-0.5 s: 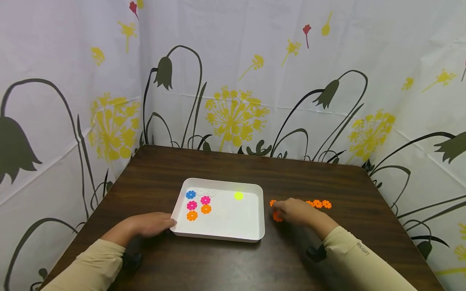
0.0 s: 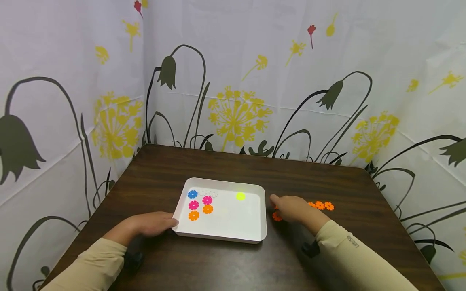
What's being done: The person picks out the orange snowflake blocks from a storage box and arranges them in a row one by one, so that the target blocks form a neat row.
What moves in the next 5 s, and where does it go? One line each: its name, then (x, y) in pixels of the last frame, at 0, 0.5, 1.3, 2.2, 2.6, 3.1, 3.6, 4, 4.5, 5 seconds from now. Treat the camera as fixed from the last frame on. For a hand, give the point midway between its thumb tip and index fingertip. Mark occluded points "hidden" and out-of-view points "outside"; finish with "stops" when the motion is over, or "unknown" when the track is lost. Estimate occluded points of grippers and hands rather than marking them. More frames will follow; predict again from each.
orange snowflake block: (208, 209) (208, 209) (208, 209) (210, 211) (213, 209) (230, 195) (258, 189) (279, 192) (289, 205) (288, 216)
right hand: (265, 208) (252, 189) (197, 202) (199, 209) (204, 208) (221, 197) (249, 192) (269, 193) (279, 205) (277, 215)

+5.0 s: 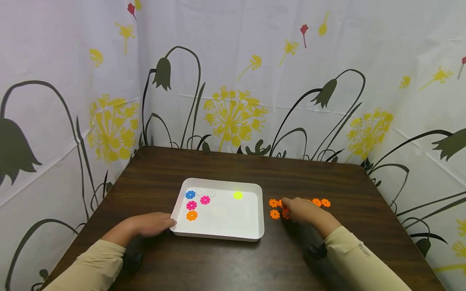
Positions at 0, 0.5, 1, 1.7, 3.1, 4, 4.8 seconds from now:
orange snowflake block: (191, 215) (191, 215) (191, 215) (191, 215) (214, 210) (263, 189) (295, 201)
right hand: (275, 213) (275, 210) (264, 203) (199, 193) (209, 211) (253, 194) (284, 203)

